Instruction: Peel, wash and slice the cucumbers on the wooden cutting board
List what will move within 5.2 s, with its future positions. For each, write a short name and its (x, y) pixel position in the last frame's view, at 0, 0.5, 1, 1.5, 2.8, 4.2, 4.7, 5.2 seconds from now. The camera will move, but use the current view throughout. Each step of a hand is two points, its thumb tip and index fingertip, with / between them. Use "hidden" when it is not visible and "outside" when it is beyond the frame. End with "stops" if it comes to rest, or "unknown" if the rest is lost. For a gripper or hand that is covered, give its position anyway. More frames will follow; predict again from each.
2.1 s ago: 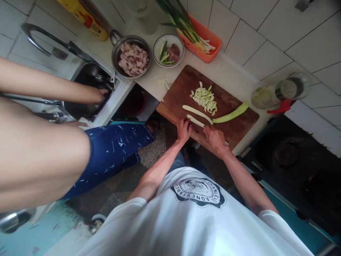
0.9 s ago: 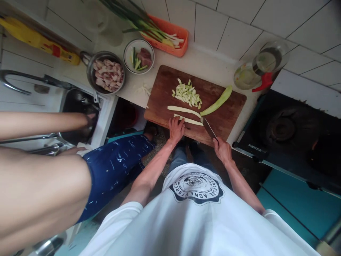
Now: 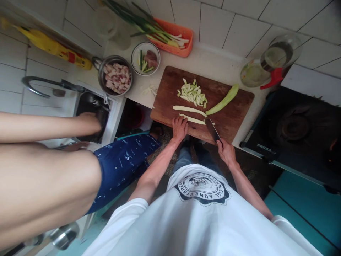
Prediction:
steel cleaver: (212, 130) (208, 129) (212, 128) (218, 132) (206, 130) (192, 126) (186, 125) (191, 125)
left hand: (187, 124)/(188, 119) (185, 123)/(186, 117) (185, 124)/(185, 117) (185, 123)/(185, 117) (183, 125)/(185, 117) (182, 126)/(185, 118) (180, 124)/(183, 118) (181, 121)/(182, 114)
right hand: (218, 141)/(217, 143) (216, 140)/(215, 141) (218, 139)/(218, 139) (222, 143)/(222, 143) (208, 141)/(209, 141) (195, 136)/(197, 137) (189, 135)/(191, 135) (194, 137)/(195, 138)

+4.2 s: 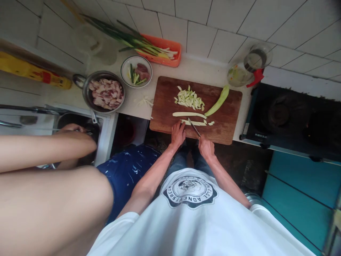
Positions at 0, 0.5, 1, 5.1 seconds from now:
steel cleaver: (194, 129) (189, 129) (194, 128) (203, 129)
left hand: (184, 131)/(186, 122) (183, 129)/(184, 123) (183, 127)/(183, 119) (198, 122)/(199, 117)

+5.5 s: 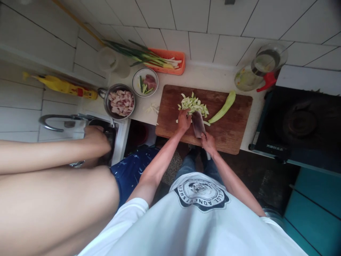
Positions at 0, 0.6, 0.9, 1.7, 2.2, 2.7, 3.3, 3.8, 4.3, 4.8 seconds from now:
steel cleaver: (209, 136) (212, 136) (210, 137) (212, 136) (206, 135) (190, 134) (189, 132) (189, 131) (190, 132) (194, 130)
peeled cucumber strip: (188, 115) (195, 123) (194, 126) (190, 128) (189, 128) (186, 127) (186, 127) (186, 127) (186, 127) (188, 128)
left hand: (191, 114)/(191, 111) (186, 129)/(188, 127) (182, 131)/(185, 129) (177, 128)/(176, 126) (178, 128)/(177, 125) (179, 128)/(176, 128) (180, 128)/(178, 127) (179, 127)/(177, 127) (180, 128)/(178, 128) (180, 129)/(175, 124)

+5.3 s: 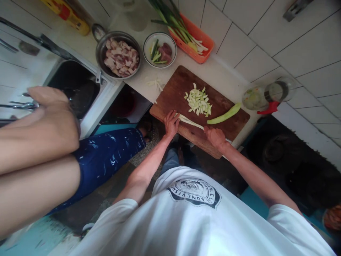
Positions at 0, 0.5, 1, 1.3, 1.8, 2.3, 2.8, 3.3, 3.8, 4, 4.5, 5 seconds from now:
steel cleaver: (197, 125) (203, 129) (212, 134) (217, 138) (204, 137) (201, 135) (199, 130) (196, 124) (194, 124) (189, 125) (198, 121) (195, 125)
peeled cucumber strip: (191, 122) (191, 122) (191, 122) (191, 122) (189, 122) (188, 121) (185, 120) (184, 119) (183, 119) (181, 118) (180, 119) (182, 122)
left hand: (180, 118)/(181, 115) (181, 119)/(181, 115) (179, 119)/(180, 114) (178, 119)/(180, 114) (177, 119)/(179, 114) (177, 120)/(180, 114) (177, 119)/(179, 114) (176, 119)/(180, 114) (176, 119)/(179, 114) (176, 119)/(179, 114) (174, 118)/(177, 116) (177, 125)/(179, 122)
right hand: (207, 131)/(206, 131) (213, 135)/(212, 134) (223, 142)/(220, 140) (224, 151)/(223, 148) (204, 148)/(204, 148) (201, 145)/(202, 144) (199, 142)/(200, 142) (196, 139)/(197, 139) (193, 136)/(194, 137) (190, 136)/(191, 135) (199, 133)/(200, 133) unknown

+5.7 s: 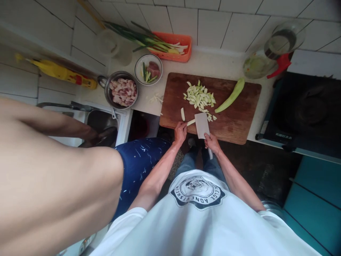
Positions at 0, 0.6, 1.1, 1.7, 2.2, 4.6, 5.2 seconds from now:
steel cleaver: (202, 127) (194, 131) (201, 128) (196, 130) (192, 132) hidden (205, 127)
left hand: (186, 126)/(189, 124) (185, 125)/(188, 125) (185, 125)/(188, 125) (185, 125)/(188, 125) (183, 125)/(185, 125) (157, 97)/(157, 96) (187, 126)/(190, 124)
right hand: (203, 133)/(206, 138) (197, 138)/(199, 142) (201, 135)/(203, 140) (196, 137)/(198, 142) (194, 139)/(196, 144) unknown

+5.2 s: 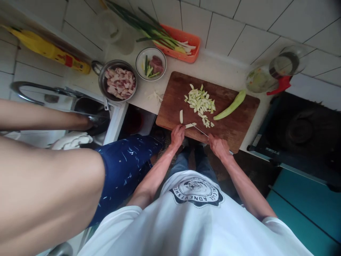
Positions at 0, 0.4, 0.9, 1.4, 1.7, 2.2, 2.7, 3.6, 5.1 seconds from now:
steel cleaver: (202, 132) (202, 132) (199, 132) (196, 131) (197, 130) (203, 125) (200, 124) (195, 126) (188, 128)
left hand: (184, 129)/(187, 128) (183, 129)/(186, 127) (183, 129)/(186, 127) (183, 129)/(186, 127) (182, 129)/(185, 128) (187, 126)/(190, 126) (181, 121)/(183, 117) (179, 123)/(181, 121) (178, 125)/(180, 124)
right hand: (209, 139)/(208, 136) (210, 138)/(209, 137) (207, 137)/(207, 137) (205, 138)/(205, 137) (204, 137)/(205, 138) (208, 135)/(210, 136) (207, 132)/(208, 133) (202, 134)/(204, 135) (195, 135)/(197, 136)

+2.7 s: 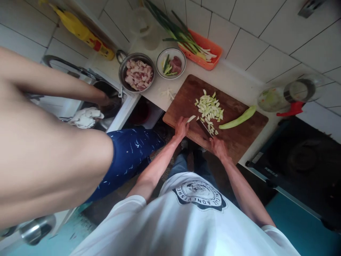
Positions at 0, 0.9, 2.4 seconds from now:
steel cleaver: (205, 129) (199, 130) (192, 130)
left hand: (187, 123)/(189, 119) (185, 124)/(187, 123) (183, 126)/(185, 126)
right hand: (210, 139)/(211, 140) (205, 140)/(207, 141) (198, 139)/(199, 141)

